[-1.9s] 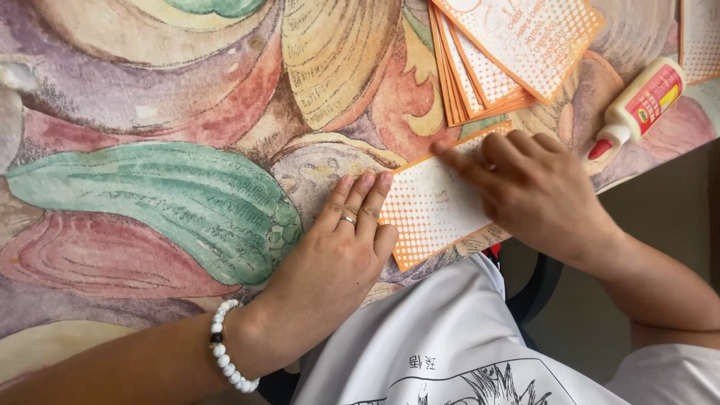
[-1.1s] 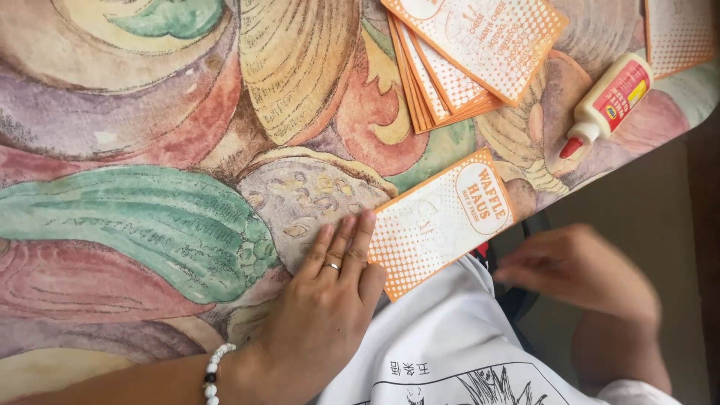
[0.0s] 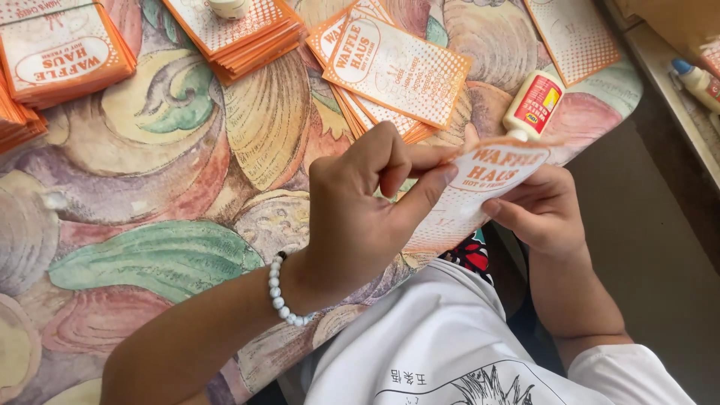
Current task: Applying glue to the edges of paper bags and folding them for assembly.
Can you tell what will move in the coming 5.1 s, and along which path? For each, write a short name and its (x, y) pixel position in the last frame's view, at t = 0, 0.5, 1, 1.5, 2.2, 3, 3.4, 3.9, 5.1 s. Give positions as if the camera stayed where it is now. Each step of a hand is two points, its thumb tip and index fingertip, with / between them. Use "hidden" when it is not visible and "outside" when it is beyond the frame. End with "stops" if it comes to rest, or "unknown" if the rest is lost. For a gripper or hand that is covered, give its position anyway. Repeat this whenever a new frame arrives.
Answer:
orange and white Waffle Haus paper bag: (478, 191) (463, 196) (458, 206) (444, 216) (437, 211) (449, 223) (464, 231) (471, 239) (469, 240)
white glue bottle with red nozzle: (534, 105) (534, 105) (534, 105) (534, 105) (534, 105) (576, 102) (641, 203) (622, 207) (640, 215)
left hand: (449, 166)/(387, 197) (436, 192)/(384, 219) (430, 220)/(407, 240) (427, 204)/(386, 229) (415, 183)/(368, 210) (433, 201)/(380, 210) (438, 218)/(397, 247) (448, 224)/(402, 253) (446, 222)/(401, 252)
right hand: (487, 205)/(482, 186) (441, 198)/(442, 179) (459, 208)/(459, 175) (459, 199)/(462, 196) (539, 152)/(528, 113) (566, 95)/(567, 91) outside/(633, 189) (699, 233)/(579, 179) outside/(633, 206)

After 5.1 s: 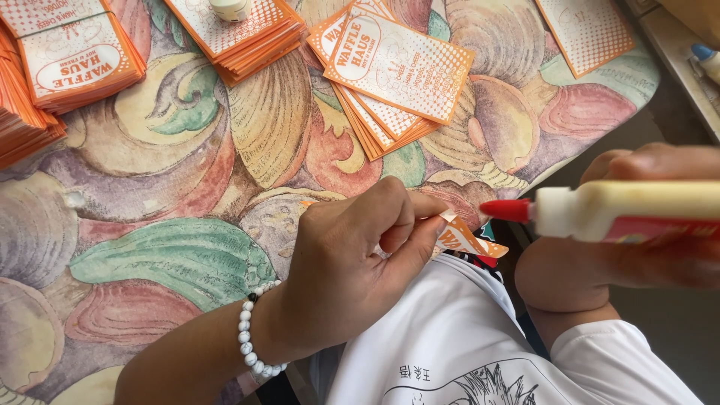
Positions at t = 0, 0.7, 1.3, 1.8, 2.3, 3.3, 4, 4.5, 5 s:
orange and white Waffle Haus paper bag: (459, 237) (430, 243) (416, 213) (419, 173) (394, 100) outside stops
white glue bottle with red nozzle: (636, 211) (523, 111) (517, 102) stops
orange and white Waffle Haus paper bag: (399, 64) (399, 64) (399, 64) (399, 64) (399, 64) (399, 64) (410, 28) (376, 56) (367, 77)
left hand: (435, 220)/(387, 249) (433, 218)/(360, 224) (431, 190)/(347, 207) (383, 126)/(320, 149) (348, 62)/(289, 94) (344, 129)/(316, 161) (380, 142)/(392, 130) (396, 152)/(351, 127) (353, 164)/(357, 133)
right hand: outside/(632, 202) (512, 99)/(539, 84) (430, 214)/(448, 212) (451, 164)/(463, 162) (417, 171)/(439, 117) (550, 13)/outside (468, 49)/(477, 48) (380, 165)/(373, 135) (411, 141)/(395, 103)

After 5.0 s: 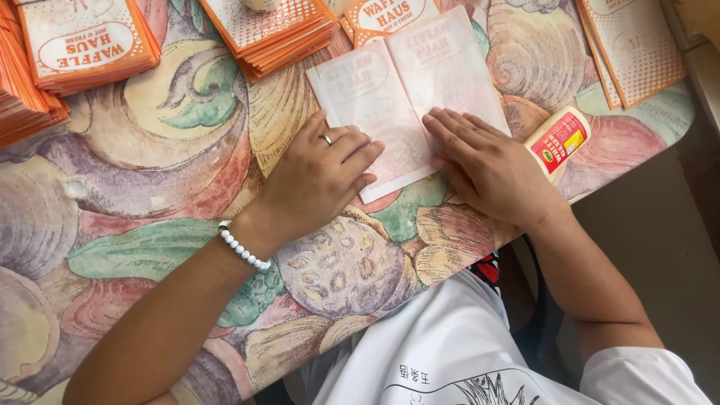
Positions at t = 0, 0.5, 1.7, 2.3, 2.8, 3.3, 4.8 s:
orange and white Waffle Haus paper bag: (407, 101) (418, 94) (584, 18) (584, 18) (584, 18) (584, 18) hidden
small loose stack of orange and white paper bags: (388, 20) (388, 20) (436, 78) (466, 28) (458, 34) (434, 48) (422, 41)
left hand: (373, 178)/(381, 147) (365, 169)/(334, 99) (412, 80)/(354, 42) (424, 48)/(434, 5) (424, 65)/(415, 33) (410, 55)/(379, 30) (426, 109)/(431, 79)
right hand: (436, 162)/(424, 121) (430, 162)/(425, 133) (441, 88)/(457, 77) (461, 41)/outside (448, 76)/(457, 11) (450, 57)/outside (565, 3)/(566, 24)

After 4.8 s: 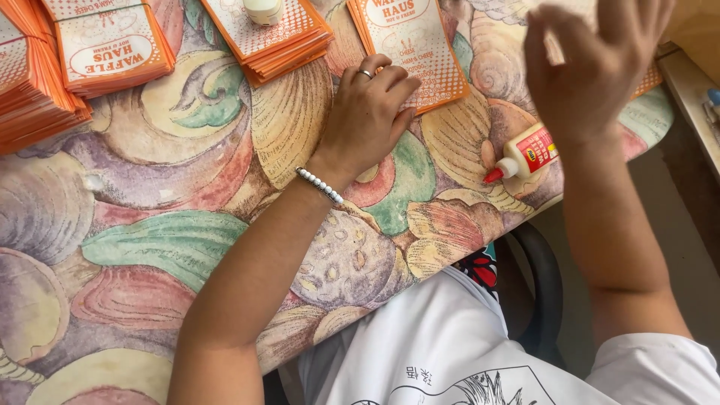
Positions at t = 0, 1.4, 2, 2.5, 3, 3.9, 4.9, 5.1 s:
white glue bottle with red nozzle: (531, 151) (531, 146) (602, 138) (408, 175) (423, 180) (442, 177) (446, 179) (489, 151)
orange and white Waffle Haus paper bag: hidden (413, 97) (402, 105) (398, 102) (398, 105) (401, 112) (405, 118) (405, 120)
small loose stack of orange and white paper bags: (407, 47) (386, 34) stops
left hand: (414, 110)/(418, 82) (382, 160)/(406, 134) (381, 182)/(406, 139) stops
right hand: (528, 9)/(531, 28) (545, 166)/(523, 129) (619, 139)/(610, 107) (385, 187)/(411, 154) (397, 186)/(411, 168) (412, 180)/(457, 145) (421, 168)/(445, 157) (462, 140)/(498, 133)

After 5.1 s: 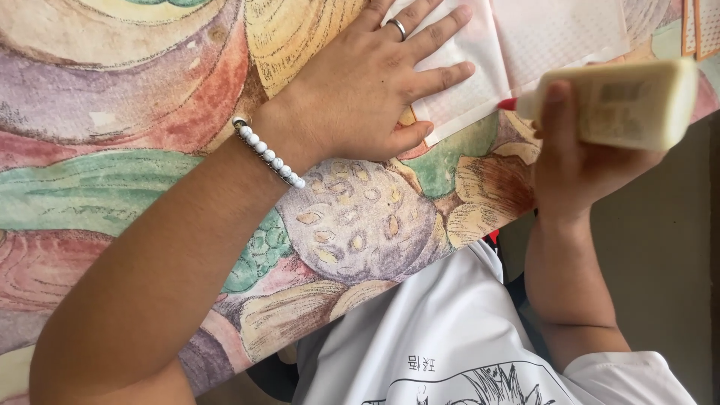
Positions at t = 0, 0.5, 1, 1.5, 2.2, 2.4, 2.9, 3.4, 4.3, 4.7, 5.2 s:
white glue bottle with red nozzle: (610, 106) (615, 102) (640, 110) (601, 107) (619, 105) (634, 89) (693, 92) outside (528, 190) (541, 198) (566, 186)
orange and white Waffle Haus paper bag: (498, 45) (501, 44) (501, 45) (497, 51) (497, 46) (502, 46) (482, 37) (479, 46) (463, 68) stops
left hand: (435, 130)/(472, 70) (434, 131)/(471, 68) (432, 131)/(470, 69) (433, 130)/(469, 68) (433, 132)/(468, 69) (433, 131)/(468, 68) (462, 141)/(485, 83) (511, 113)/(513, 92) (427, 190)/(447, 146) (423, 184)/(446, 147) (423, 183)/(448, 147)
right hand: (559, 84)/(623, 81) (567, 80)/(606, 79) (584, 81)/(647, 74) (558, 85)/(592, 87) (571, 80)/(626, 81) (585, 72)/(666, 78) (697, 72)/(716, 68) (691, 111)/(689, 99) (483, 186)/(511, 166) (492, 184)/(522, 165) (521, 168)/(558, 161)

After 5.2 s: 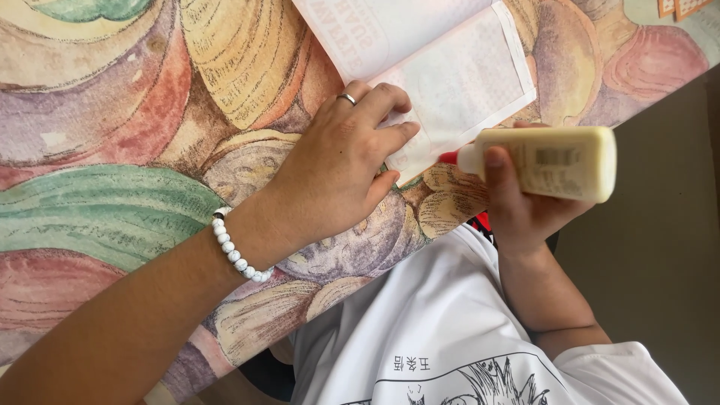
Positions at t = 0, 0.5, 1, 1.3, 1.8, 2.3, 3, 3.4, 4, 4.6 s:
white glue bottle with red nozzle: (540, 163) (574, 152) (604, 138) (561, 163) (611, 137) (647, 112) (660, 109) (648, 107) (625, 9) outside
orange and white Waffle Haus paper bag: (420, 52) (421, 52) (421, 53) (421, 54) (425, 52) (424, 52) (424, 50) (425, 50) (444, 95) (459, 98)
left hand: (393, 172)/(413, 132) (392, 170)/(414, 134) (392, 171)/(412, 132) (392, 171)/(414, 132) (392, 172)/(412, 135) (393, 171)/(414, 131) (392, 173)/(413, 133) (392, 172)/(413, 134) (396, 164)/(405, 157) (398, 159)/(380, 184)
right hand: (492, 148)/(530, 137) (526, 133)/(578, 127) (556, 115)/(608, 115) (528, 136)/(599, 134) (572, 111)/(633, 112) (608, 91)/(673, 98) (641, 87)/(690, 105) (614, 87)/(661, 114) outside (517, 113)/(561, 8)

